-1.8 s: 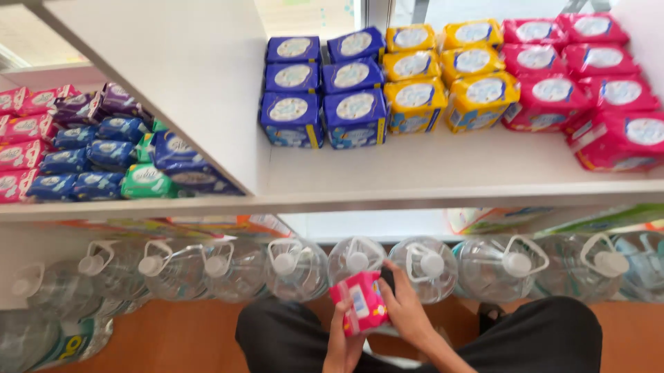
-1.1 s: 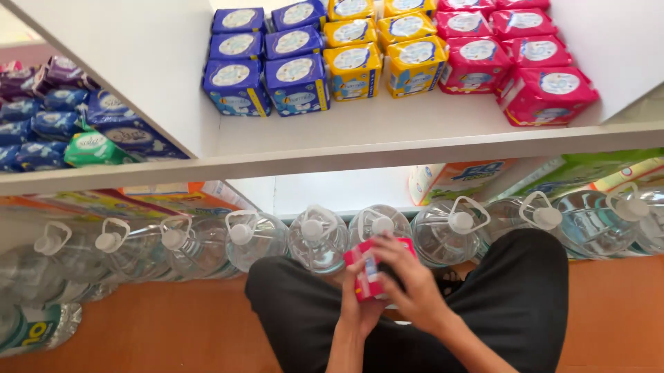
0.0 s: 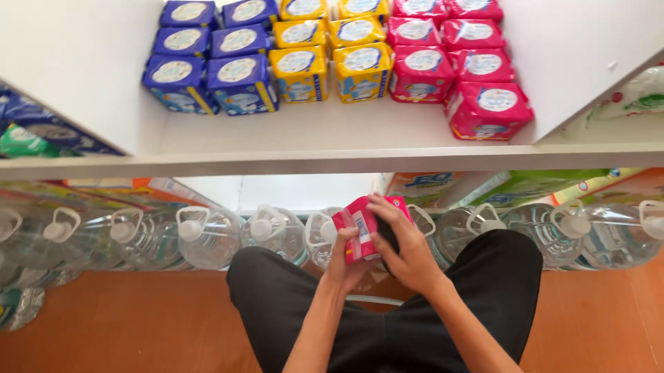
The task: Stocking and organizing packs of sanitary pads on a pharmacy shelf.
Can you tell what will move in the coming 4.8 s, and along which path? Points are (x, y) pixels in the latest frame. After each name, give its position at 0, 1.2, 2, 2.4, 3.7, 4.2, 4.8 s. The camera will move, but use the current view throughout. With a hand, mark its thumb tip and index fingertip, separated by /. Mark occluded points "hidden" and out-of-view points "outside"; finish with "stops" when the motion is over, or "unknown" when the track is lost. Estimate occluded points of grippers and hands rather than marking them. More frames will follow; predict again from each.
pink sanitary pad pack: (365, 228) (418, 271) (423, 261) (415, 257) (415, 245) (394, 234) (400, 247)
black wiping cloth: (386, 234) (429, 261) (425, 226) (435, 224) (443, 221) (413, 229) (408, 219)
left hand: (357, 231)/(365, 221) (433, 283)/(424, 242) (425, 278)/(421, 237) (414, 277)/(407, 229) (418, 247)/(387, 211) (396, 238)/(394, 228) (423, 256)/(403, 219)
right hand: (371, 232)/(368, 202) (421, 257)/(406, 246) (424, 238)/(412, 224) (425, 231)/(412, 224) (430, 216)/(435, 205) (401, 225)/(396, 208) (417, 228)/(405, 213)

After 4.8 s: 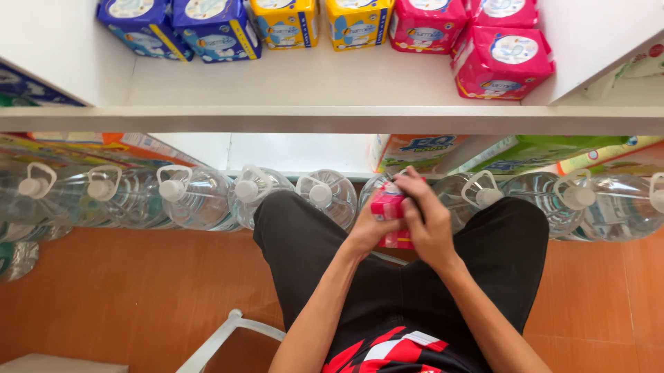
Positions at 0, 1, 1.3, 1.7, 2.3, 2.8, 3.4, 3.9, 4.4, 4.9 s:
pink sanitary pad pack: (392, 216) (411, 222) (400, 210) (397, 208) (397, 200) (411, 208) (433, 117) (456, 62) (434, 46) (445, 47)
black wiping cloth: (400, 184) (425, 186) (435, 186) (435, 184) (430, 180) (447, 193) (430, 208) (429, 209) (426, 213) (428, 215)
left hand: (416, 225)/(397, 186) (421, 249)/(404, 199) (389, 203)/(397, 198) (383, 195)/(410, 198) (380, 180)/(407, 178) (409, 213)/(407, 189) (410, 105)/(409, 93) (445, 79)/(422, 18) (426, 80)/(396, 15) (423, 78)/(408, 67)
right hand: (410, 194)/(397, 178) (420, 186)/(407, 178) (421, 186)/(413, 170) (421, 184)/(426, 160) (422, 182)/(414, 157) (435, 171)/(416, 165) (431, 184)/(416, 189) (423, 193)/(410, 195) (422, 196)/(413, 200) (422, 200)/(415, 203)

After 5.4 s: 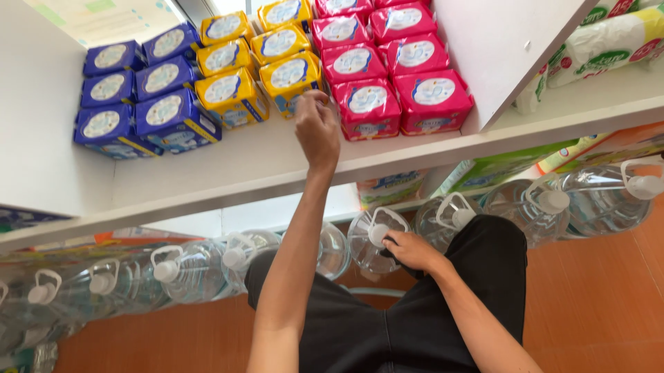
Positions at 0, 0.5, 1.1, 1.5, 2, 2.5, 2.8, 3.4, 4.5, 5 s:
pink sanitary pad pack: (354, 64) (354, 64) (353, 69) (350, 11) (351, 260) (347, 263) (338, 269) (340, 265) (369, 273) (366, 279)
black wiping cloth: (396, 255) (384, 257) (388, 261) (392, 252) (366, 236) (363, 227) (328, 267) (333, 272) (345, 271) (358, 246)
left hand: (328, 105)/(333, 100) (348, 96)/(343, 45) (348, 93)/(345, 51) (355, 40)/outside (327, 258)/(339, 253) (332, 265)/(331, 242) (313, 259)/(329, 245) (330, 270)/(333, 262) (386, 303)/(366, 254) (373, 297)/(357, 252)
right hand: (386, 247)/(382, 246) (382, 256)/(384, 257) (381, 253)/(386, 255) (387, 247)/(388, 247) (356, 235)/(356, 222) (346, 228)/(347, 218) (330, 274)/(316, 258) (326, 274)/(317, 257) (343, 273)/(330, 260) (357, 258)/(344, 245)

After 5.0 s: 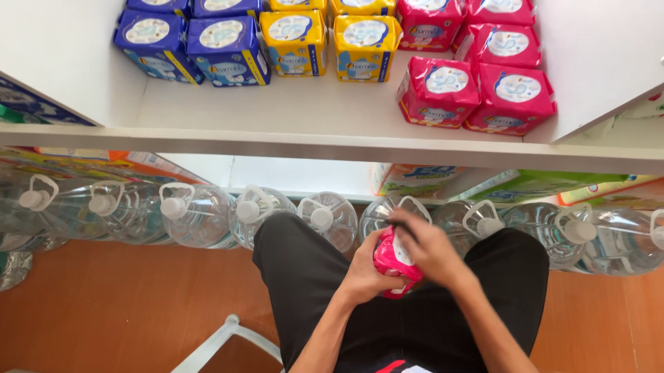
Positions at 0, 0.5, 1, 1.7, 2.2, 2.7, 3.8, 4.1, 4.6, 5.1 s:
pink sanitary pad pack: (397, 261) (395, 244) (384, 231) (388, 220) (403, 259) (398, 246) (399, 248) (390, 240) (379, 230) (406, 232)
black wiping cloth: (403, 227) (429, 226) (421, 243) (423, 244) (424, 232) (428, 217) (428, 233) (426, 230) (397, 212) (414, 206)
left hand: (402, 280)/(393, 232) (388, 246)/(381, 217) (381, 231)/(382, 227) (375, 220)/(391, 221) (411, 252)/(396, 232) (385, 237)/(404, 231) (397, 237)/(412, 229) (377, 232)/(396, 227) (373, 222)/(398, 212) (428, 263)/(406, 202)
right hand: (399, 239)/(387, 223) (438, 212)/(419, 211) (426, 236)/(421, 219) (428, 235)/(420, 220) (420, 229)/(415, 218) (420, 225)/(416, 200) (422, 239)/(419, 214) (423, 231)/(421, 208) (402, 231)/(398, 203) (405, 216)/(393, 194)

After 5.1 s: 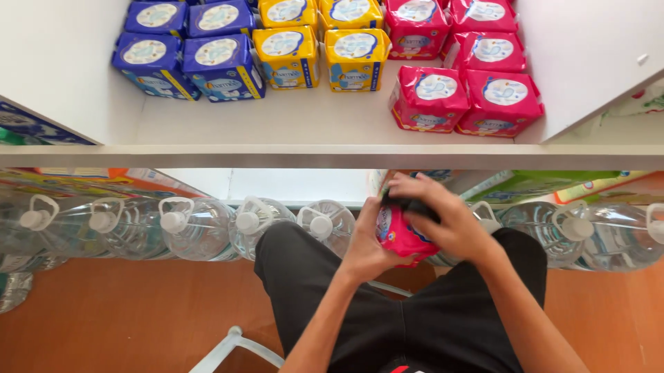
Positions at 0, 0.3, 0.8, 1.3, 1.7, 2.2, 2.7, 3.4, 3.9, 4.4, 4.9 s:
pink sanitary pad pack: (405, 232) (399, 229) (396, 217) (415, 79) (439, 30) (437, 52) stops
pink sanitary pad pack: (416, 27) (416, 27) (416, 27) (416, 27) (416, 27) (416, 27) outside outside (403, 259) (382, 247) (397, 236)
black wiping cloth: (411, 206) (400, 231) (440, 221) (427, 226) (428, 223) (412, 224) (410, 226) (408, 225) (426, 216) (408, 215) (376, 212)
left hand: (427, 261)/(403, 203) (411, 256)/(394, 200) (402, 230)/(370, 196) (412, 109)/(377, 67) (414, 56)/outside (409, 44)/(410, 10) (399, 4)/outside (442, 2)/outside (385, 252)/(400, 231) (368, 260)/(386, 229) (371, 226)/(378, 223)
right hand: (402, 216)/(389, 195) (397, 228)/(380, 210) (438, 205)/(429, 194) (435, 212)/(426, 205) (438, 215)/(425, 207) (420, 217)/(407, 211) (417, 219)/(408, 214) (415, 221)/(410, 214) (419, 225)/(417, 197) (404, 225)/(405, 197) (374, 248)/(367, 226)

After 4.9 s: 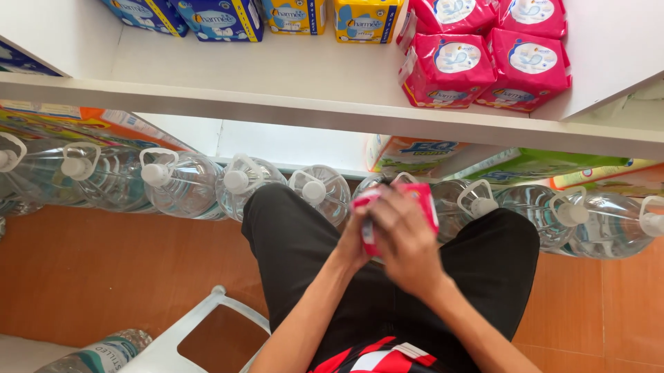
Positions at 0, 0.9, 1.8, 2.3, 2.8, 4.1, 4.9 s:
pink sanitary pad pack: (399, 216) (389, 230) (411, 224) (398, 197) (382, 205) (388, 228) (429, 236)
black wiping cloth: (382, 190) (393, 215) (448, 204) (425, 177) (400, 205) (398, 230) (429, 197)
left hand: (372, 204)/(380, 201) (402, 253)/(395, 206) (413, 224)/(401, 191) (365, 198)/(368, 181) (377, 205)/(374, 199) (388, 233)/(377, 220) (426, 254)/(403, 204)
right hand: (377, 227)/(371, 203) (392, 220)/(378, 204) (451, 194)/(444, 185) (424, 186)/(419, 177) (396, 213)/(393, 191) (390, 247)/(382, 222) (432, 198)/(428, 195)

